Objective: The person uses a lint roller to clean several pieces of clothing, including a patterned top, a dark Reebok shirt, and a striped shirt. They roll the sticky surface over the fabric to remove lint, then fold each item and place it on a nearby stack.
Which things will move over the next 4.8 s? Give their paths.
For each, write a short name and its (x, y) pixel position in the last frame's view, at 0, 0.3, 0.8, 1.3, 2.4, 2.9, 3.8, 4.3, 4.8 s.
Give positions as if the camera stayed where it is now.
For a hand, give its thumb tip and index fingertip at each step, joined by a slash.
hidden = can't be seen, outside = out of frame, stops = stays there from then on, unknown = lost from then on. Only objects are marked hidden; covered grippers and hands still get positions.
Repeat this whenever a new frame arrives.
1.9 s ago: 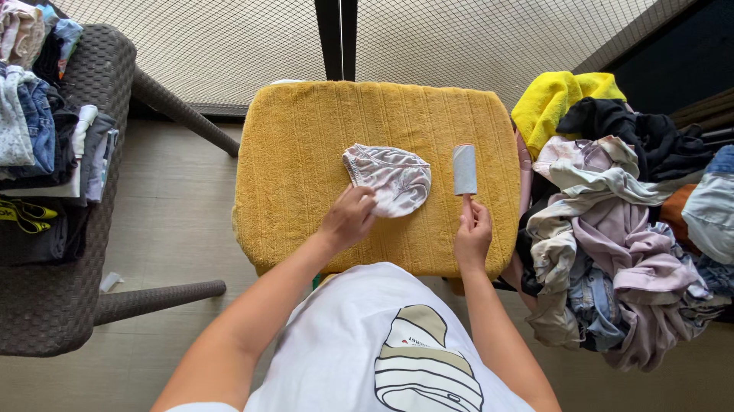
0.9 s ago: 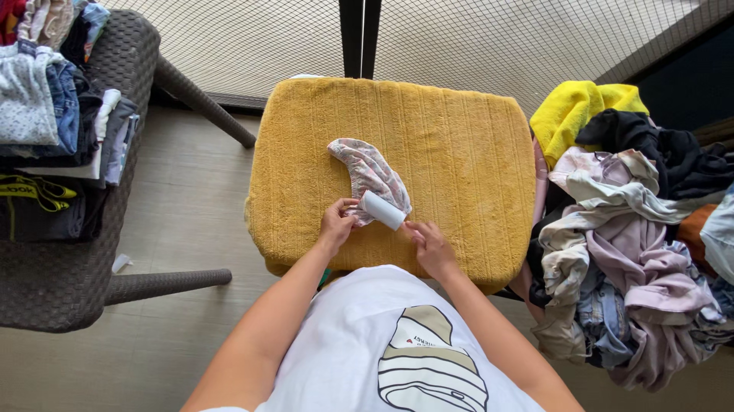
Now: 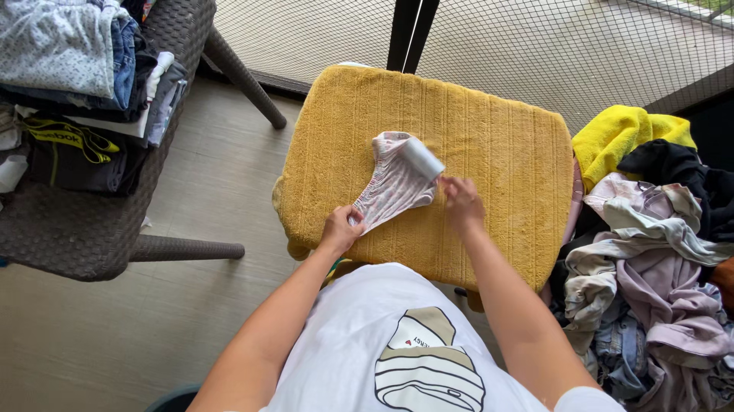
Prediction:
pale pink patterned underwear: (396, 183) (397, 180) (392, 181) (394, 187) (427, 106) (411, 195) (412, 194) (410, 201) (416, 207)
lint roller with pink handle: (430, 167) (399, 206) (438, 157) (492, 173) stops
left hand: (364, 226)/(359, 220) (362, 231)/(359, 223) (362, 234)/(353, 227) (363, 220)/(350, 213) (370, 120)/(370, 119) (360, 213)/(355, 196) (384, 197)/(395, 168) (393, 201)/(389, 178) (400, 212)/(390, 190)
right hand: (446, 190)/(441, 181) (424, 223)/(414, 219) (447, 183)/(446, 176) (496, 196)/(502, 186) (466, 141)/(466, 141) (434, 212)/(439, 201) (400, 218)/(396, 207) (423, 208)/(426, 200) (433, 217)/(443, 197)

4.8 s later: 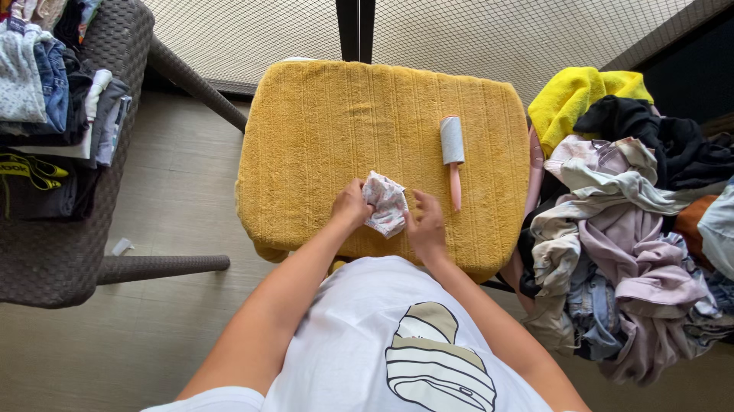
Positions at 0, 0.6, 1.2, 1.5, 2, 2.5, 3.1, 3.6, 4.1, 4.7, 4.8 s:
pale pink patterned underwear: (385, 205) (401, 240) (284, 255) (126, 240) (58, 239) (12, 250) stops
white and blue striped shirt: (703, 330) (703, 330) (703, 330) (703, 330) (703, 330) (703, 330) (703, 330) (689, 248) outside (655, 220) (728, 236)
lilac garment: (642, 272) (642, 272) (642, 272) (642, 272) (642, 272) (642, 272) (642, 272) (642, 272) (685, 307) (599, 298) (622, 303)
left hand: (373, 212)/(362, 190) (392, 220)/(391, 212) (275, 241)/(303, 238) (151, 242)/(165, 225) (97, 245)/(76, 257) (173, 235)/(132, 222) (385, 243)/(389, 229) (474, 258)/(481, 247) (606, 249)/(630, 207) (615, 250)/(593, 251) (652, 213)/(633, 210)
right hand: (405, 214)/(413, 193) (397, 225)/(401, 191) (309, 215)/(304, 211) (237, 187)/(236, 181) (227, 196)/(230, 193) (275, 192)/(276, 188) (403, 206)/(401, 200) (660, 249)/(663, 235) (658, 243)/(672, 227) (724, 246)/outside outside

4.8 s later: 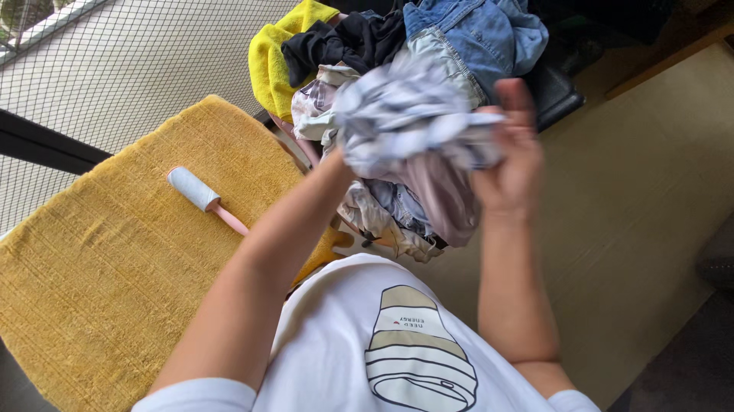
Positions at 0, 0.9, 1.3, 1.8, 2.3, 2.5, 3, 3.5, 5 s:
lint roller with pink handle: (208, 200) (208, 200) (208, 200) (208, 200) (208, 200) (208, 200) (208, 200) (170, 248) (114, 282)
white and blue striped shirt: (411, 117) (181, 304) outside outside outside outside (94, 291) (101, 296) (105, 290)
lilac garment: (442, 195) (412, 139) stops
left hand: (406, 107)/(403, 110) (153, 258)/(192, 229) outside outside outside outside (106, 394)/(109, 387) (227, 343)/(217, 310) (227, 349)/(240, 322)
right hand: (497, 125)/(512, 85) (258, 216)/(249, 183) (127, 218)/(104, 227) (47, 250)/(47, 231) (23, 107)/(13, 104) (87, 143)/(95, 151) (256, 269)/(254, 270) (262, 230)/(262, 217) (221, 224)/(231, 227)

